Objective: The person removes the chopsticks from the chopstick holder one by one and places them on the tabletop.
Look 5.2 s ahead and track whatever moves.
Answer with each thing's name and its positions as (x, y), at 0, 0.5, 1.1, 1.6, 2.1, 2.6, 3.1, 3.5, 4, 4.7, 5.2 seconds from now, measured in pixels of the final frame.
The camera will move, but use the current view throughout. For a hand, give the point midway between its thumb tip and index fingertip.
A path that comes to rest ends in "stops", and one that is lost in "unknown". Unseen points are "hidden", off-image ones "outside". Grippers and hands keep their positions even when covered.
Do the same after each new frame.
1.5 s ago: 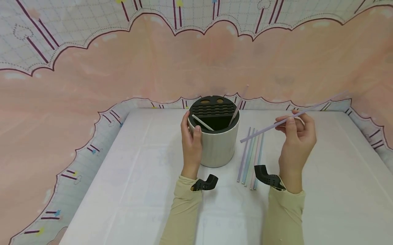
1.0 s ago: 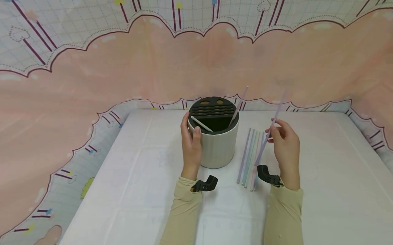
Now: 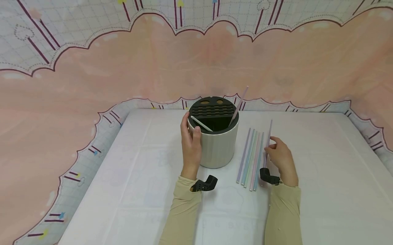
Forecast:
pink chopstick: (236, 112) (236, 112) (236, 112) (236, 112) (225, 117) (237, 119) (283, 116) (312, 117) (261, 132) (241, 154) (242, 154)
right hand: (265, 142) (264, 145) (262, 130) (243, 115) (219, 119) (228, 121) (276, 114) (307, 113) (261, 121) (240, 140) (240, 141)

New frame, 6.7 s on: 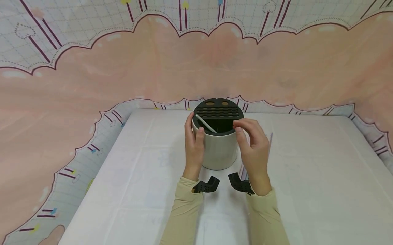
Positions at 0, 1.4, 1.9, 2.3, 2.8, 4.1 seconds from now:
pale green chopstick: (208, 126) (247, 121) (300, 121) (323, 119) (280, 138) (274, 167)
right hand: (232, 126) (237, 121) (287, 118) (304, 119) (278, 127) (273, 152)

